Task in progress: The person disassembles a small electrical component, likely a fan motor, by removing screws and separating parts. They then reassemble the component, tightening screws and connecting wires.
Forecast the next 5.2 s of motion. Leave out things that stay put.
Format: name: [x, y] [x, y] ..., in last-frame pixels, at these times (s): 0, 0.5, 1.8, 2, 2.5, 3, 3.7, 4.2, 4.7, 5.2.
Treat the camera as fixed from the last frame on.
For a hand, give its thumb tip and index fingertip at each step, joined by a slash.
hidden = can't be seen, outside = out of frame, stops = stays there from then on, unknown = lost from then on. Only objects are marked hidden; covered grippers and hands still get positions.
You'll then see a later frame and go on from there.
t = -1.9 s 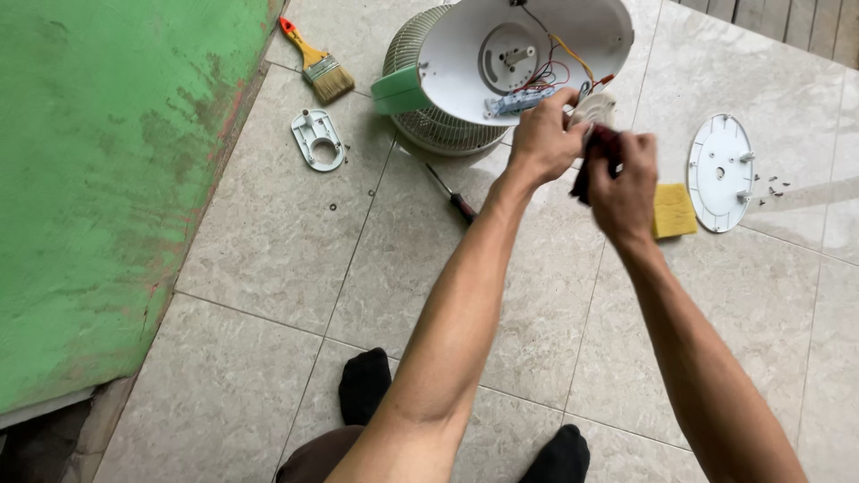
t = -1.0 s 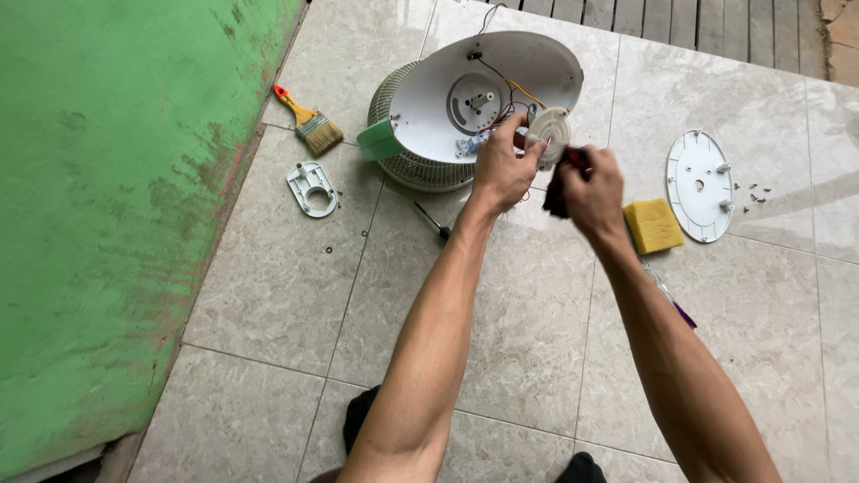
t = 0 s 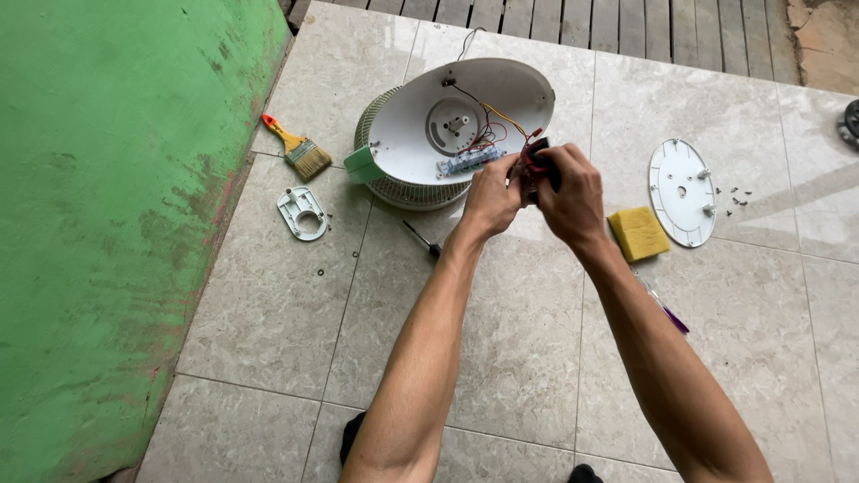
white plastic disc with metal link arm: [523, 177] [534, 185] [613, 193] [632, 189] [624, 203] [616, 215] [641, 197] [632, 216] [635, 247] [618, 252]
dark red and black cloth: [538, 162] [553, 164] [660, 217] [657, 213] [642, 203] [622, 206] [632, 221] [643, 223] [710, 262] [696, 252]
left hand: [525, 171]/[534, 168] [528, 180]/[534, 164] [593, 161]/[603, 160] [613, 165]/[627, 159] [631, 175]/[640, 175] [611, 191]/[623, 189] [629, 171]/[637, 173] [621, 188]/[628, 191] [642, 234]/[643, 230] [612, 249]/[607, 246]
right hand: [539, 170]/[537, 158] [555, 174]/[558, 164] [679, 200]/[686, 197] [673, 211]/[674, 193] [660, 189]/[657, 180] [635, 197]/[637, 193] [648, 208]/[643, 202] [656, 218]/[660, 210] [706, 262]/[729, 249] [643, 246]/[636, 247]

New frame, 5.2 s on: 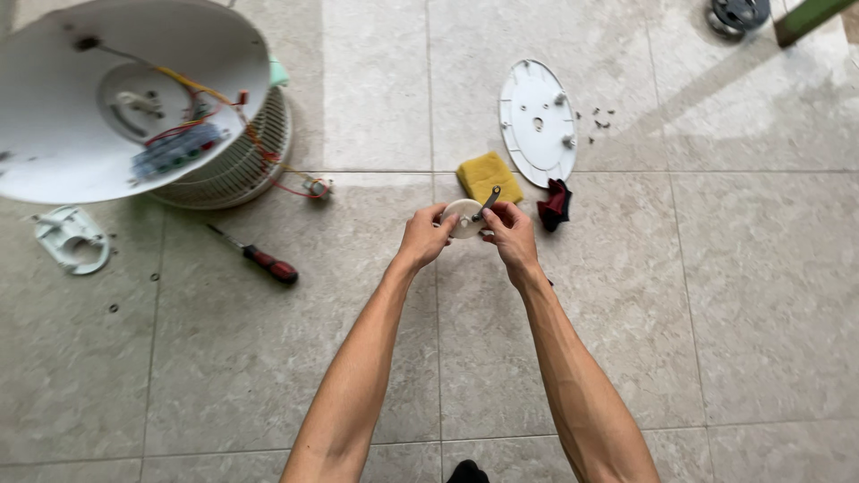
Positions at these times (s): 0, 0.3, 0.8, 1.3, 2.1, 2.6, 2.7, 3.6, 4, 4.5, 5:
white plastic disc with metal link arm: [464, 219] [409, 227] [366, 218] [362, 212] [385, 238] [364, 250] [363, 250] [363, 250] [365, 247] [374, 247] [372, 239]
small round metal motor with red wires: [318, 189] [318, 189] [318, 189] [316, 175] [324, 203] [317, 215] [315, 217] [313, 218] [320, 217] [332, 215] [333, 222]
left hand: [456, 217]/[456, 212] [389, 235]/[389, 231] [330, 208]/[299, 190] [335, 173]/[292, 176] [322, 208]/[319, 187] [314, 223]/[313, 197] [313, 225]/[311, 198] [317, 220]/[315, 202] [313, 214]/[320, 201] [325, 221]/[328, 200] [326, 222]/[323, 208]
right hand: [486, 209]/[483, 209] [421, 211]/[422, 212] [373, 196]/[375, 197] [364, 188]/[364, 191] [378, 211]/[377, 214] [351, 223]/[352, 224] [349, 224]/[350, 226] [343, 225]/[351, 225] [361, 207]/[353, 222] [362, 226]/[363, 220] [355, 226]/[350, 215]

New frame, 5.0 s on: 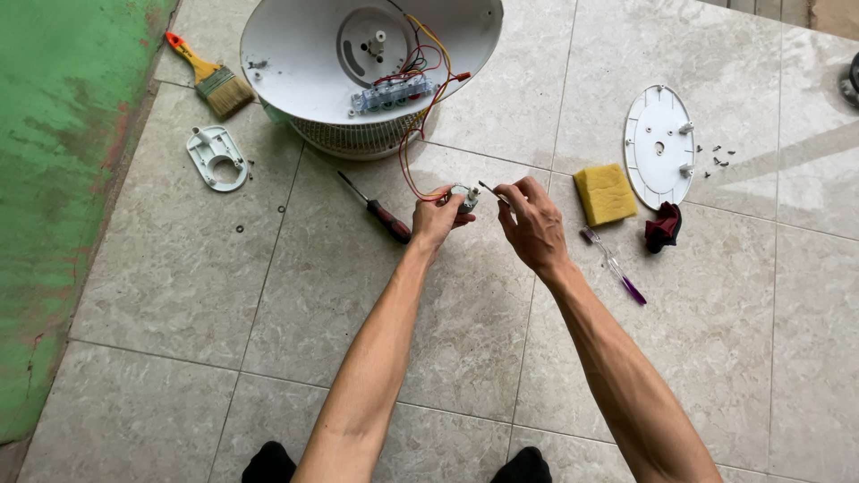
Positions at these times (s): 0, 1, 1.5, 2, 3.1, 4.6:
white plastic disc with metal link arm: [504, 221] [512, 203] [514, 201] [515, 192] [507, 194] [515, 200]
small round metal motor with red wires: [463, 199] [470, 202] [470, 201] [467, 186] [450, 174] [487, 180]
left hand: [461, 197]/[452, 185] [463, 204]/[465, 187] [464, 197]/[466, 186] [485, 197]/[470, 170] [468, 184]/[452, 159] [492, 183]/[478, 165]
right hand: [500, 204]/[499, 193] [508, 223]/[492, 208] [507, 223]/[492, 207] [509, 216]/[489, 204] [511, 197]/[512, 184] [510, 205]/[520, 173]

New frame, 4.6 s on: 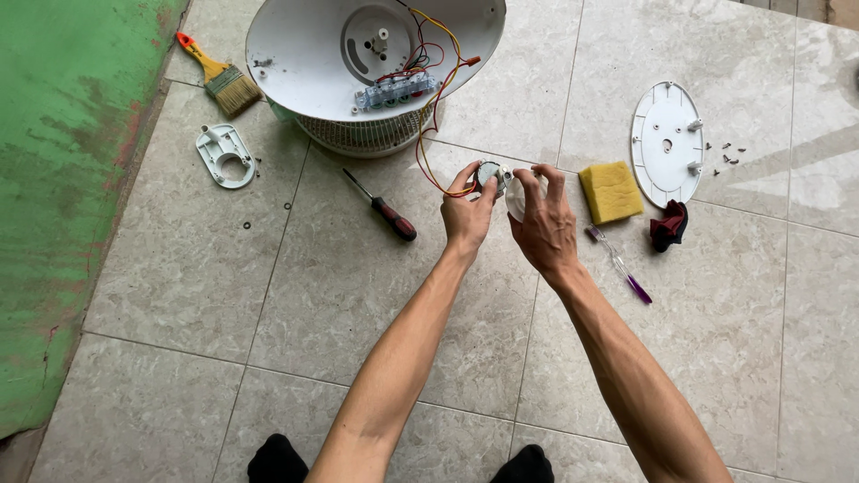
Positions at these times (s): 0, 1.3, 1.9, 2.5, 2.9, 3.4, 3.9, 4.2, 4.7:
white plastic disc with metal link arm: [517, 197] [515, 208] [513, 204] [499, 199] [491, 203] [494, 208] [498, 202] stops
small round metal motor with red wires: [489, 177] [483, 179] [490, 176] [471, 178] [463, 181] [462, 179] [470, 177] stops
left hand: [494, 180]/[480, 162] [486, 185]/[476, 168] [490, 187]/[480, 164] [471, 190]/[460, 171] [461, 188]/[454, 178] [457, 184]/[451, 180] [453, 195]/[436, 177] [422, 213]/[424, 201] [302, 220]/[303, 213]
right hand: [512, 202]/[521, 170] [525, 187]/[506, 190] [521, 182]/[509, 192] [496, 182]/[504, 182] [488, 203]/[498, 184] [496, 205]/[507, 192] [503, 204]/[511, 186] [483, 201]/[484, 178] [360, 211]/[361, 192]

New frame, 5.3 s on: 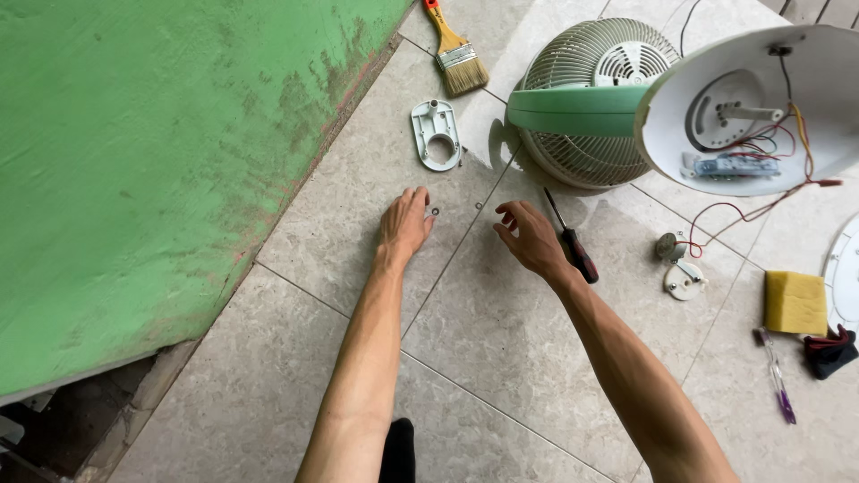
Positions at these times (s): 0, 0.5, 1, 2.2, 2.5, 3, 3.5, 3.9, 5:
left hand: [432, 219]/[424, 201] [442, 216]/[435, 205] [443, 216]/[437, 204] [450, 212]/[447, 202] [449, 213]/[445, 202] [431, 207]/[430, 194] [426, 209]/[428, 195] [424, 209]/[425, 193] [439, 200]/[439, 183]
right hand: [495, 227]/[499, 213] [481, 210]/[486, 202] [482, 211]/[488, 204] [472, 153]/[470, 146] [489, 168]/[491, 167] [467, 207]/[471, 195] [447, 210]/[448, 202] [444, 209]/[448, 200] [477, 212]/[486, 197]

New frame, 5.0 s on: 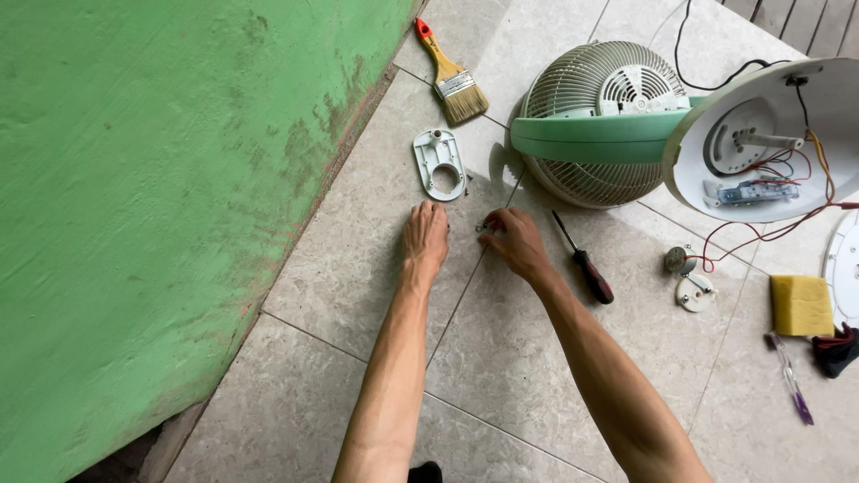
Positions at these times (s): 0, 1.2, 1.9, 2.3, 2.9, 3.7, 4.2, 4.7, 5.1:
left hand: [438, 225]/[437, 208] [439, 223]/[439, 206] [441, 241]/[444, 227] [444, 232]/[442, 217] [435, 217]/[441, 207] [438, 219]/[441, 207] [430, 216]/[440, 207] [459, 238]/[460, 232] [503, 261]/[505, 262]
right hand: [481, 239]/[489, 222] [458, 221]/[460, 215] [459, 218]/[456, 214] [459, 214]/[458, 210] [465, 217]/[464, 212] [467, 219]/[465, 214] [476, 227]/[474, 222] [516, 242]/[513, 239] [563, 269]/[561, 265]

